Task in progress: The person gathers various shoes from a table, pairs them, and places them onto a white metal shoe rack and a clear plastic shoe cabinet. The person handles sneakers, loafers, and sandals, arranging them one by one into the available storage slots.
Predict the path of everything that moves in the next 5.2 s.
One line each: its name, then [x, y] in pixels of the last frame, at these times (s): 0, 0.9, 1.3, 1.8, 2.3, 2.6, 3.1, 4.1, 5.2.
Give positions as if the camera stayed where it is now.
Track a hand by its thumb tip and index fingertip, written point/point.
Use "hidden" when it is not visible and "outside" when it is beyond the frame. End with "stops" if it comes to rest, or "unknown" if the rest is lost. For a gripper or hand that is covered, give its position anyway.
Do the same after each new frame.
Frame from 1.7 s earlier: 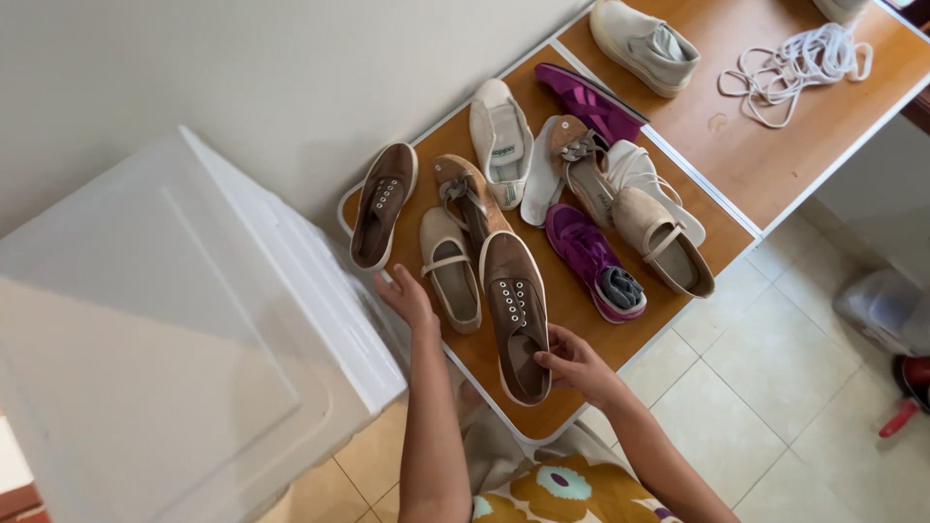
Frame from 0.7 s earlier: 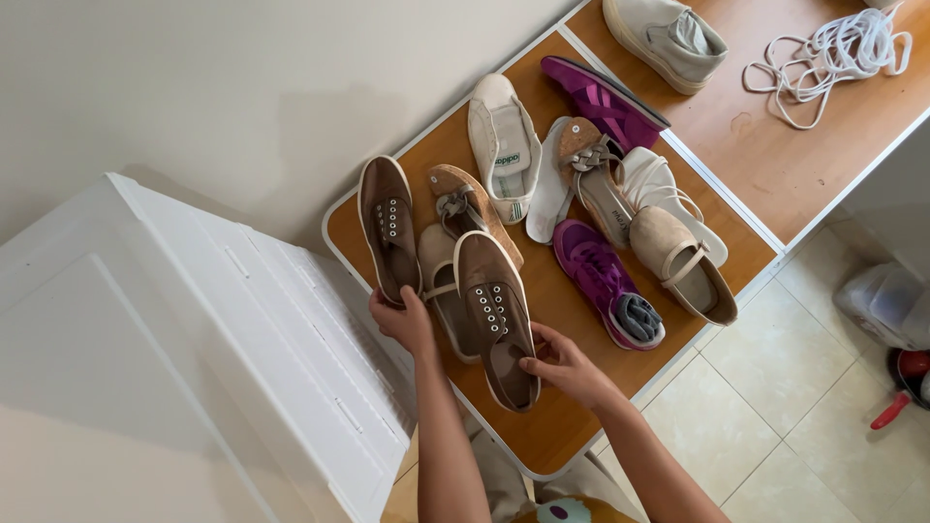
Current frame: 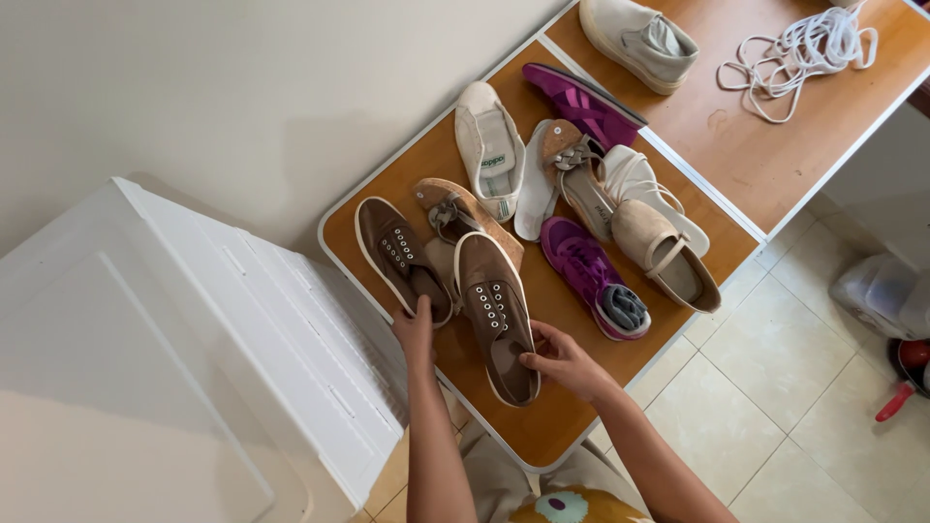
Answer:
brown laceless sneaker: [496, 317] [586, 365] [581, 443] outside outside outside outside outside outside
brown laceless sneaker: [401, 260] [495, 369] [516, 472] outside outside outside outside outside outside
left hand: [428, 288]/[399, 304] [519, 428]/[500, 408] outside/[528, 506] outside outside outside outside outside outside
right hand: [510, 358]/[513, 326] [616, 413]/[604, 369] [623, 483]/[604, 441] outside outside outside outside outside outside

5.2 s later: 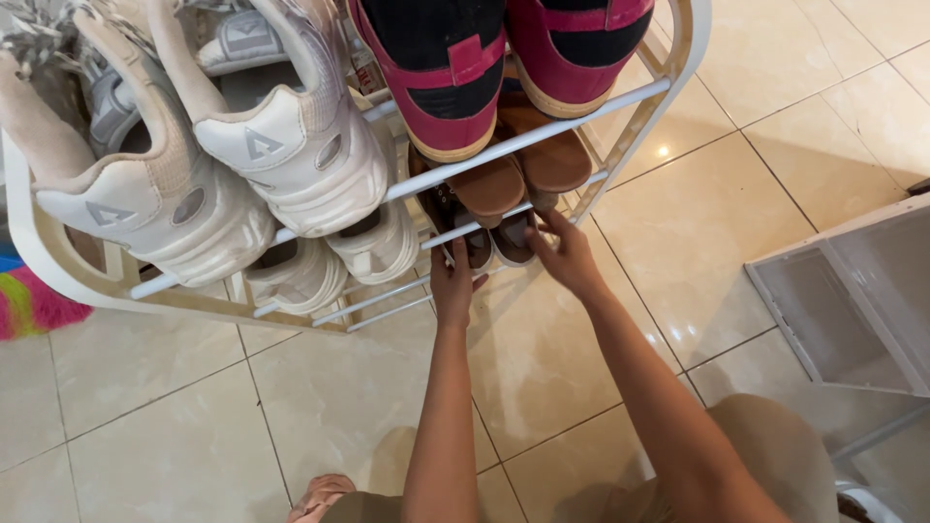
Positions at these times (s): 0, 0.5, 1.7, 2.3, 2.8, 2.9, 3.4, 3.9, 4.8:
brown laceless sneaker: [511, 235] [516, 236] [506, 261] stops
brown laceless sneaker: [459, 232] [463, 232] [484, 252] [484, 252] hidden hidden hidden hidden hidden
left hand: [461, 233]/[434, 237] [475, 245]/[440, 236] [548, 328]/[497, 296] unknown
right hand: [523, 227]/[530, 199] [520, 252]/[522, 225] [582, 302]/[613, 257] unknown

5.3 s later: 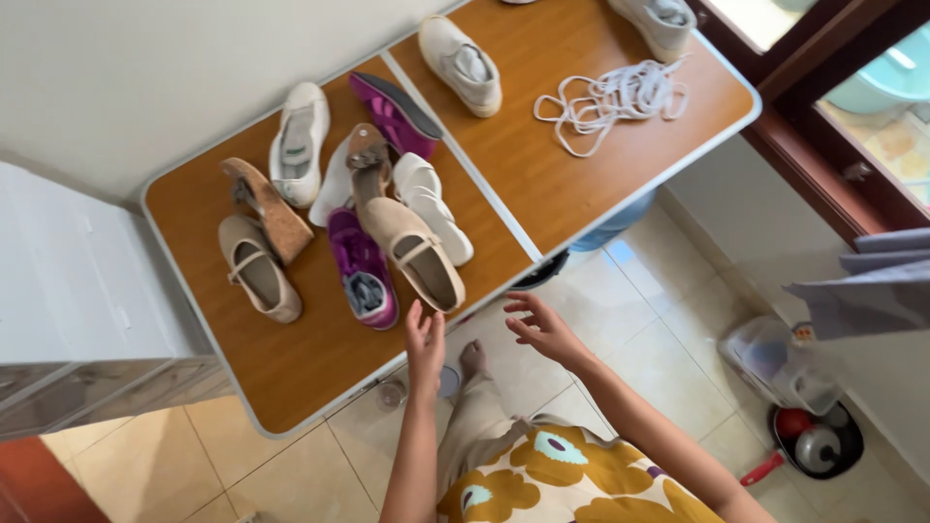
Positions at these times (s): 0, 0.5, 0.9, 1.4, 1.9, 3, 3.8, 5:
beige mary jane flat: [411, 253] [416, 255] [420, 255] [396, 236] [354, 242] [339, 250] [366, 325] outside
beige mary jane flat: [259, 269] [259, 269] [259, 269] [259, 269] [259, 269] [275, 294] [353, 387] outside
left hand: [439, 313]/[415, 301] [433, 289]/[404, 284] [427, 294]/[408, 283] [409, 272]/[385, 263] [331, 289]/[322, 284] [281, 324]/[275, 336] [413, 414]/[387, 419] outside
right hand: [506, 320]/[508, 293] [441, 286]/[448, 247] [459, 283]/[449, 249] [432, 258]/[423, 226] [390, 260]/[380, 230] [368, 270]/[364, 241] [413, 324]/[384, 301] outside

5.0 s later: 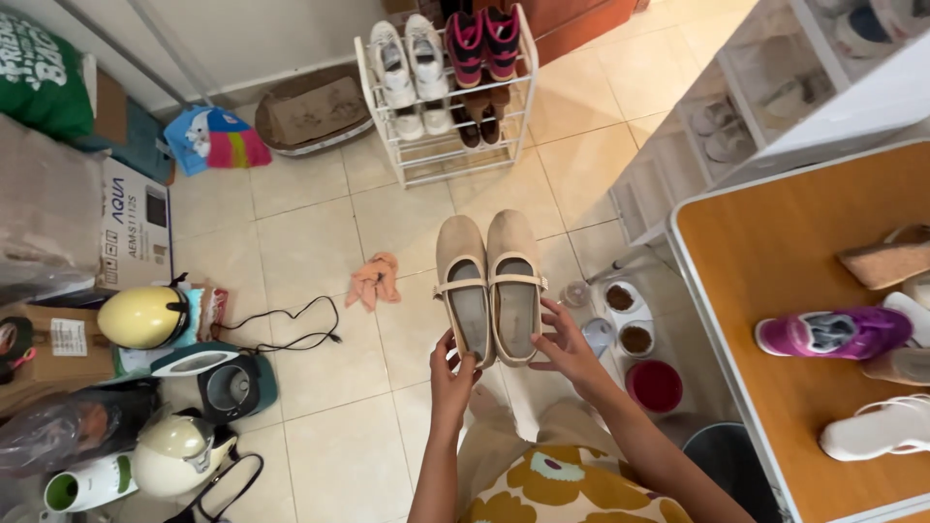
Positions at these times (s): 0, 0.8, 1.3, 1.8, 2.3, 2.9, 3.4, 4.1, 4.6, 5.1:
beige mary jane flat: [513, 286] [431, 174] [418, 90] [414, 79] [431, 118] [437, 151] [432, 147] [436, 142] stops
beige mary jane flat: [464, 291] [399, 200] [394, 135] [398, 132] [412, 143] [420, 160] [418, 157] [419, 147] stops
left hand: [474, 354]/[455, 330] [410, 258]/[401, 247] [407, 190]/[399, 186] [404, 182]/[397, 176] [412, 182]/[408, 178] [420, 190]/[416, 187] [420, 176]/[414, 177] [418, 151]/[412, 154] [427, 150]/[413, 144] [426, 151]/[413, 144]
right hand: [530, 336]/[541, 297] [459, 237]/[470, 213] [448, 155]/[450, 146] [439, 142]/[442, 135] [446, 169]/[451, 162] [448, 187]/[453, 179] [444, 172]/[450, 163] [445, 152]/[452, 145] [440, 155]/[447, 136] [443, 152]/[448, 137]

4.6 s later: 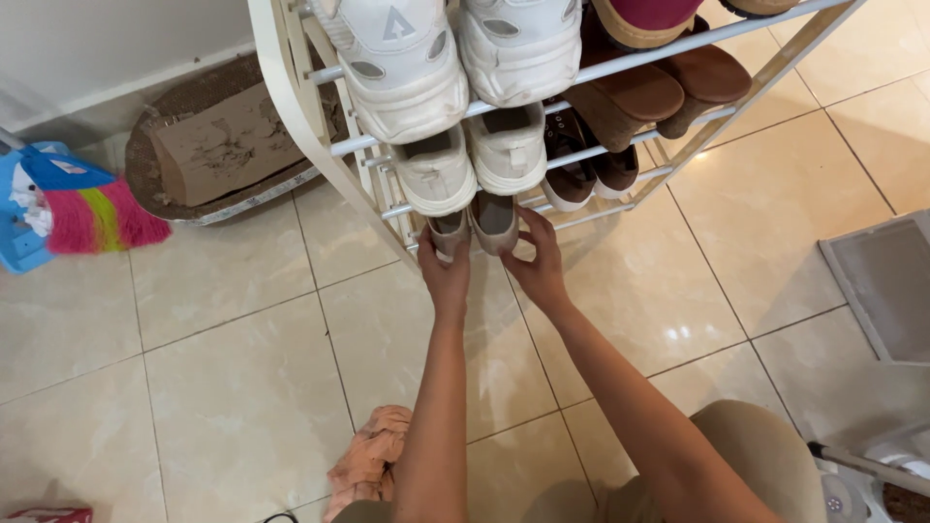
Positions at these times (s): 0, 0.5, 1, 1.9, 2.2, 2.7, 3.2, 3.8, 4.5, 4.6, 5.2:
left hand: [466, 238]/[427, 221] [460, 231]/[427, 215] [460, 242]/[426, 215] [601, 352]/[535, 297] unknown
right hand: [501, 247]/[519, 203] [501, 230]/[511, 195] [497, 230]/[513, 190] [668, 335]/[712, 270] outside unknown

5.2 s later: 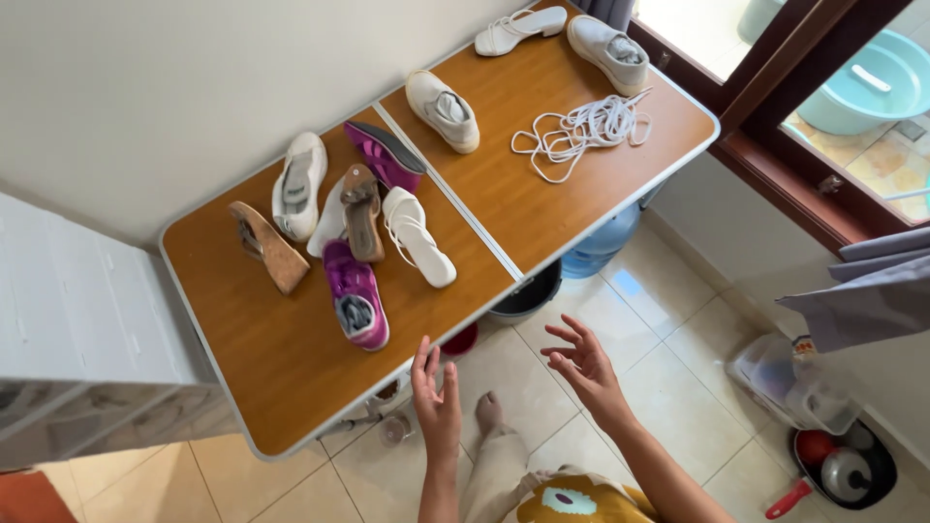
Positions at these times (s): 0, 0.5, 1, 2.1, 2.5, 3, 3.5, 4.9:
white high-top sneaker: [442, 110] [442, 110] [442, 110] [441, 108] [441, 113] [455, 128] [452, 153] [468, 452]
left hand: [449, 367]/[426, 341] [415, 285]/[397, 267] [435, 214]/[416, 205] [451, 91]/[432, 110] [456, 106]/[433, 116] [470, 140]/[445, 135] [477, 162]/[448, 160] [540, 442]/[514, 476]
right hand: [553, 357]/[560, 317] [504, 270]/[512, 243] [525, 183]/[529, 165] [468, 94]/[476, 100] [462, 108]/[469, 106] [474, 122]/[479, 116] [488, 151]/[479, 142] [543, 429]/[500, 424]

